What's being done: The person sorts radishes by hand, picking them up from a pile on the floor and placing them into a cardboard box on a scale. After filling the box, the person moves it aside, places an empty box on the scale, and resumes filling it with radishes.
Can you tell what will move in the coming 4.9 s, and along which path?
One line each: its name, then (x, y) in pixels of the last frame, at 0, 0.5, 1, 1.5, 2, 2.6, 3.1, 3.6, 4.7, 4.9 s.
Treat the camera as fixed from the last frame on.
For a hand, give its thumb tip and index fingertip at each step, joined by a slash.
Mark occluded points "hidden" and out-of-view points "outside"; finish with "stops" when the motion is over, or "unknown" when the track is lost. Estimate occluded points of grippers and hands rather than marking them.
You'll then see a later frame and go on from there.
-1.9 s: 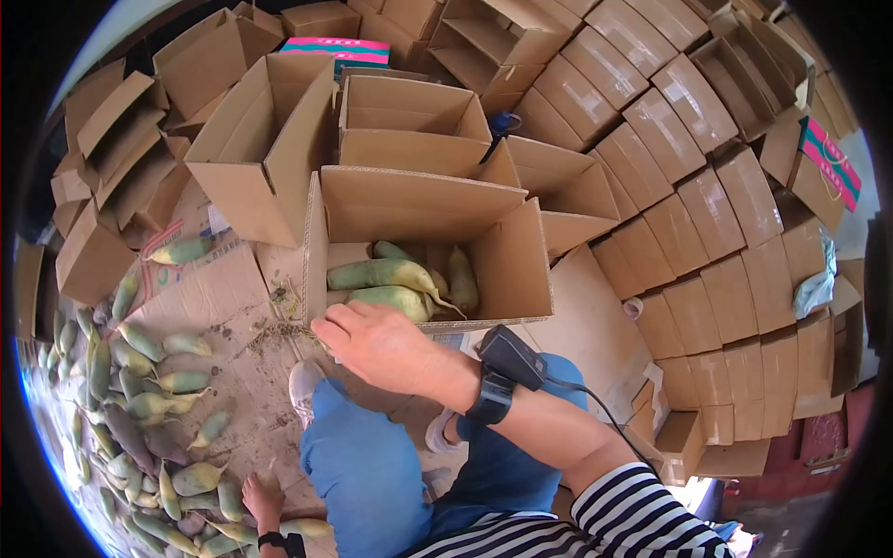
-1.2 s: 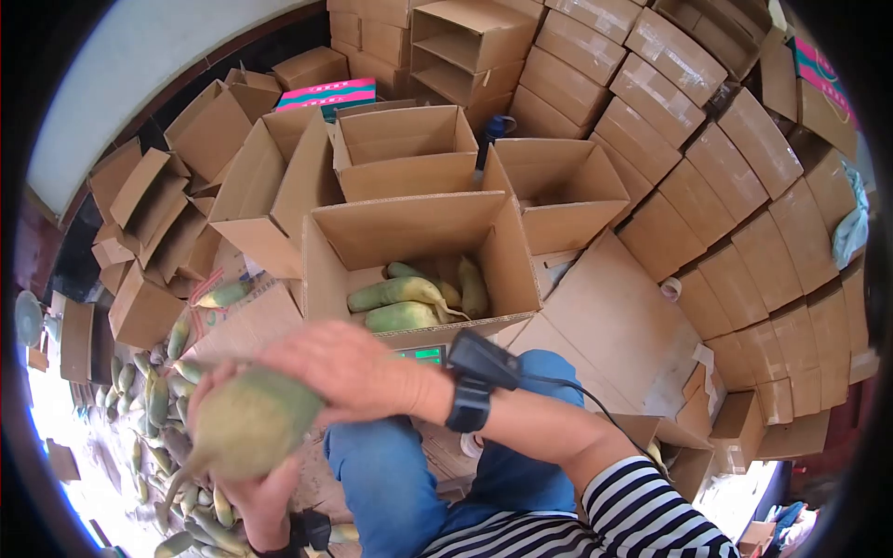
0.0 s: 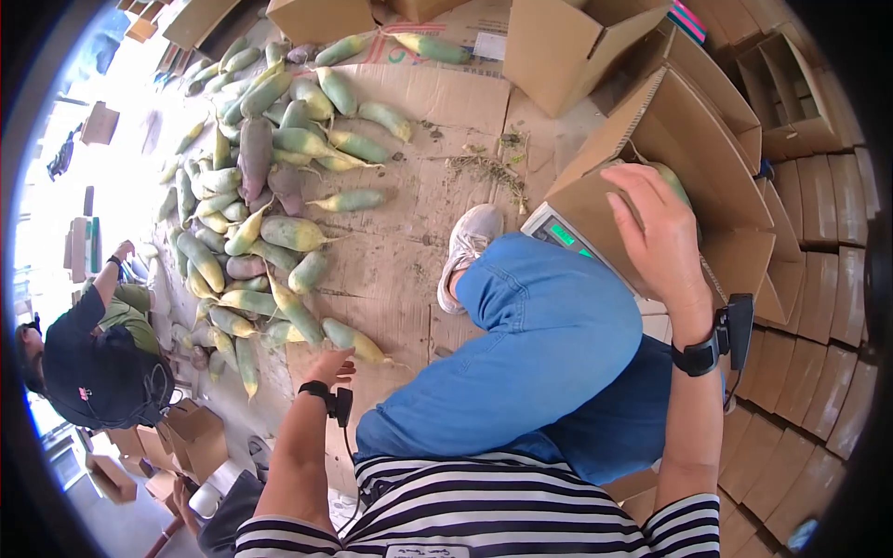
green radish with yellow tip: (354, 340) (359, 322) (490, 141) (694, 143) (648, 168) (642, 162) stops
large purple radish: (255, 156) (255, 156) (255, 156) (255, 156) (255, 156) (255, 156) (255, 156) (255, 156) (286, 171) (327, 186)
left hand: (353, 348)/(351, 355) (367, 324)/(365, 328) (552, 218)/(525, 139) (604, 382)/(641, 306) (567, 371)/(590, 289) (509, 364)/(532, 308) (517, 367)/(540, 290) (276, 185)/(257, 172) (297, 170)/(283, 170) (336, 190)/(315, 174)
right hand: (620, 198)/(613, 176) (605, 185)/(599, 167) (573, 254)/(586, 146) (714, 184)/(741, 160) (689, 188)/(693, 166) (433, 362)/(410, 297) (455, 372)/(441, 288) (496, 318)/(488, 255) (422, 291)/(412, 239) (436, 297)/(428, 251)

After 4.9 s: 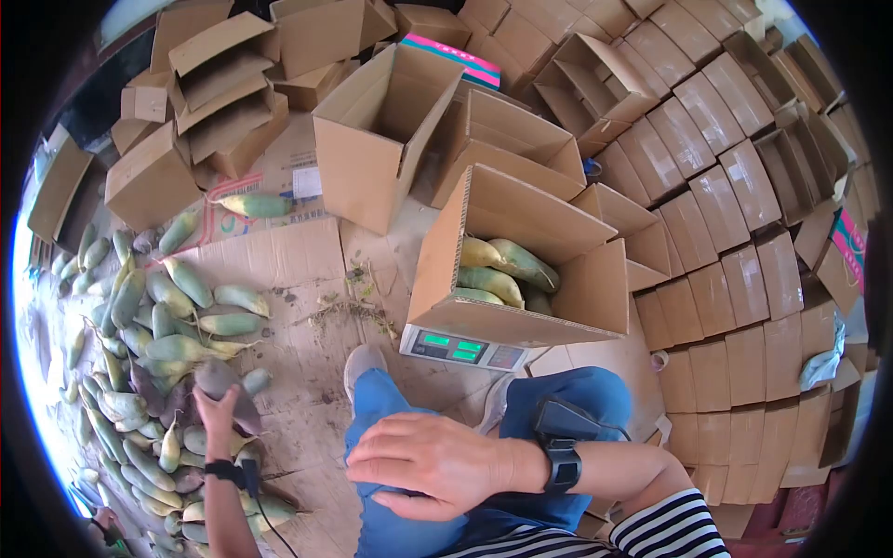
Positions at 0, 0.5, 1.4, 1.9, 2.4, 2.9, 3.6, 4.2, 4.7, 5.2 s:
large purple radish: (220, 385) (334, 352) (526, 286) stops
plump yellow-green radish with long root: (202, 441) (202, 441) (202, 441) (202, 441) (202, 441) (202, 441) (205, 439) (332, 374) (532, 260) (480, 253)
left hand: (231, 388)/(206, 378) (417, 431)/(299, 329) (494, 466)/(471, 424) (461, 461)/(459, 433) (262, 478)/(249, 470) (271, 439)/(265, 433) (188, 421)/(192, 420) (554, 556)/(561, 508) (503, 460)/(488, 427) (500, 456)/(493, 424)
right hand: (382, 497)/(358, 473) (447, 463)/(484, 412) (554, 296)/(554, 254) (452, 521)/(413, 486) (403, 498)/(374, 463) (399, 490)/(373, 458) (388, 498)/(373, 462) (477, 478)/(544, 415) (634, 158)/(619, 151) (562, 173)/(547, 170)

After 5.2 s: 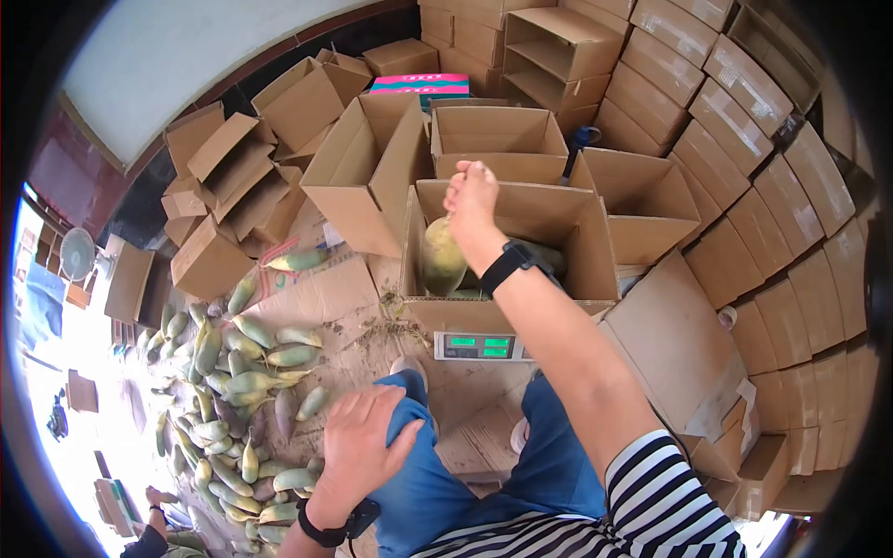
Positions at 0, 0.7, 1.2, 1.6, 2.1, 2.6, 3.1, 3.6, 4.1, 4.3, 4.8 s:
long green radish with pale tip: (302, 492) (302, 492) (302, 492) (302, 492) (302, 492) (302, 492) (302, 492) (302, 492) (297, 487) (299, 489) (322, 430)
left hand: (416, 425)/(400, 395) (417, 425)/(399, 398) (417, 425)/(401, 395) (350, 438)/(349, 429) (355, 463)/(356, 456) (354, 466)/(356, 457) (358, 485)/(349, 485) (363, 499)/(357, 502) (306, 489)/(293, 494) (306, 481)/(311, 484) (326, 449)/(333, 443)
right hand: (477, 161)/(460, 164) (532, 232)/(526, 216) (509, 277)/(507, 272) (470, 260)/(473, 248) (429, 228)/(441, 233) (452, 228)/(468, 227) (447, 223)/(450, 209) (354, 395)/(347, 367) (363, 409)/(359, 394) (362, 412)/(358, 397) (367, 396)/(371, 381)

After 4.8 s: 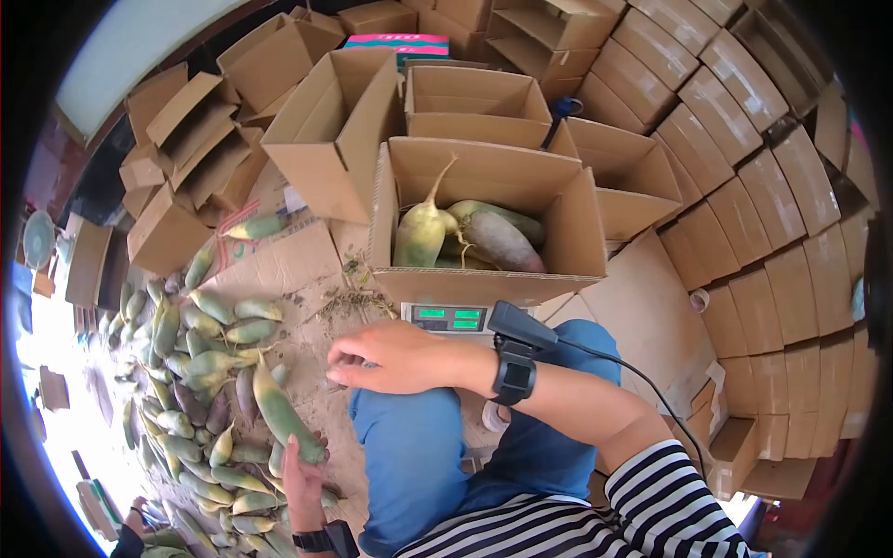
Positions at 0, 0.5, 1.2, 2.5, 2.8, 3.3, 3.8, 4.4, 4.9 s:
long green radish with pale tip: (286, 414) (472, 161) (496, 202) stops
cardboard box of radishes: hidden (677, 449) (677, 449) (677, 449) (677, 449) (658, 454) (647, 477) (645, 476) (638, 486)
left hand: (292, 438)/(298, 430) (450, 366)/(413, 284) (439, 402)/(417, 361) (422, 389)/(413, 354) (427, 383)/(420, 349) (432, 380)/(420, 348) (432, 378)/(424, 346) (428, 379)/(418, 350) (439, 377)/(427, 348)
right hand: (335, 383)/(338, 364) (474, 212)/(490, 153) (532, 173)/(530, 159) (579, 404)/(583, 394) (564, 425)/(567, 420) (601, 443)/(603, 439) (567, 510)/(569, 505) (624, 460)/(635, 458) (616, 471)/(628, 468)

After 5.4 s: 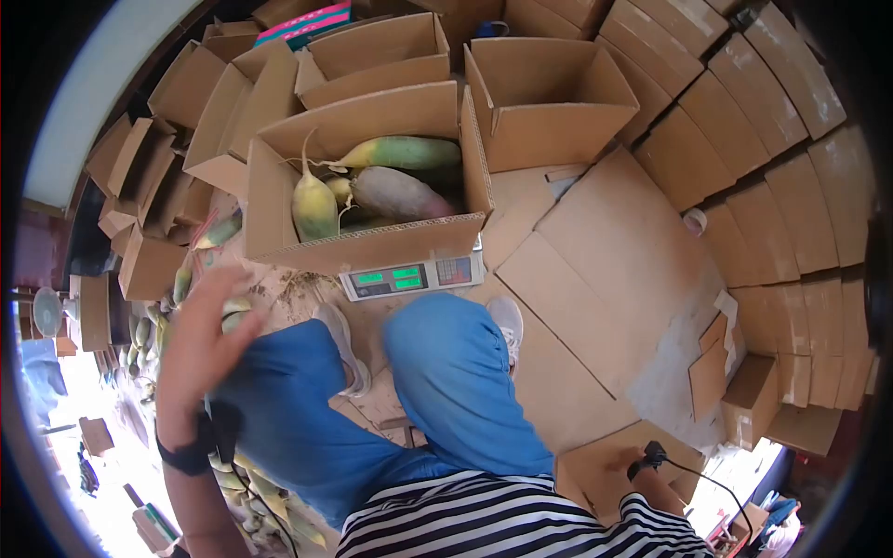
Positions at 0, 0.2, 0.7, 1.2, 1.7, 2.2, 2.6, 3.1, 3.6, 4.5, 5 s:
open cardboard box: (368, 179) (368, 179) (372, 183) (388, 186) (585, 270) (644, 415) (611, 404) stops
open cardboard box: (548, 102) (548, 102) (548, 102) (548, 102) (548, 102) (548, 102) (548, 102) (543, 97) (560, 107) (359, 174) (350, 185)
left hand: (259, 318)/(244, 275) (251, 202)/(236, 181) (259, 206)/(253, 223) (265, 211)/(266, 209) (467, 256)/(444, 258) (598, 412)/(597, 401) (387, 362)/(380, 310) (262, 378)/(241, 350) (255, 384)/(232, 361) (244, 396)/(222, 376) (236, 404)/(213, 385)
right hand: (606, 439)/(620, 435) (604, 438)/(617, 434) (487, 146)/(511, 164) (478, 144)/(502, 159) (698, 306)/(705, 333) (709, 416)/(713, 423) (690, 270)/(690, 251) (562, 134)/(559, 101) (578, 167)/(575, 157) (339, 245)/(332, 232) unknown

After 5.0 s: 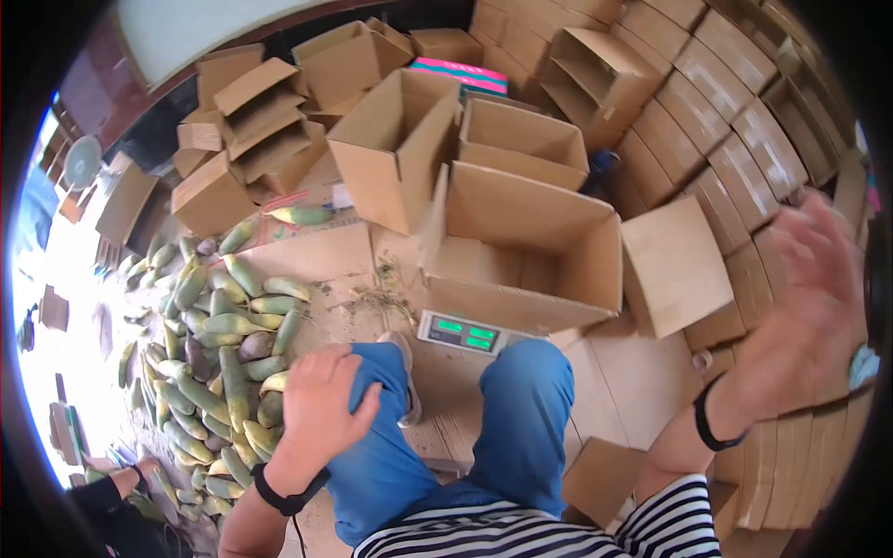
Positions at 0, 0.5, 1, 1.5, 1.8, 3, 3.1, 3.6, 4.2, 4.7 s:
yellow-green radish: hidden hidden hidden (258, 440) (276, 445) (336, 294) (413, 222) (513, 278) (498, 299) hidden
thick green radish with blunt pale end: hidden hidden hidden (331, 379) (331, 379) (331, 379) (331, 379) (331, 379) (337, 359) (301, 284)
left hand: (373, 390)/(356, 361) outside/(163, 500) unknown

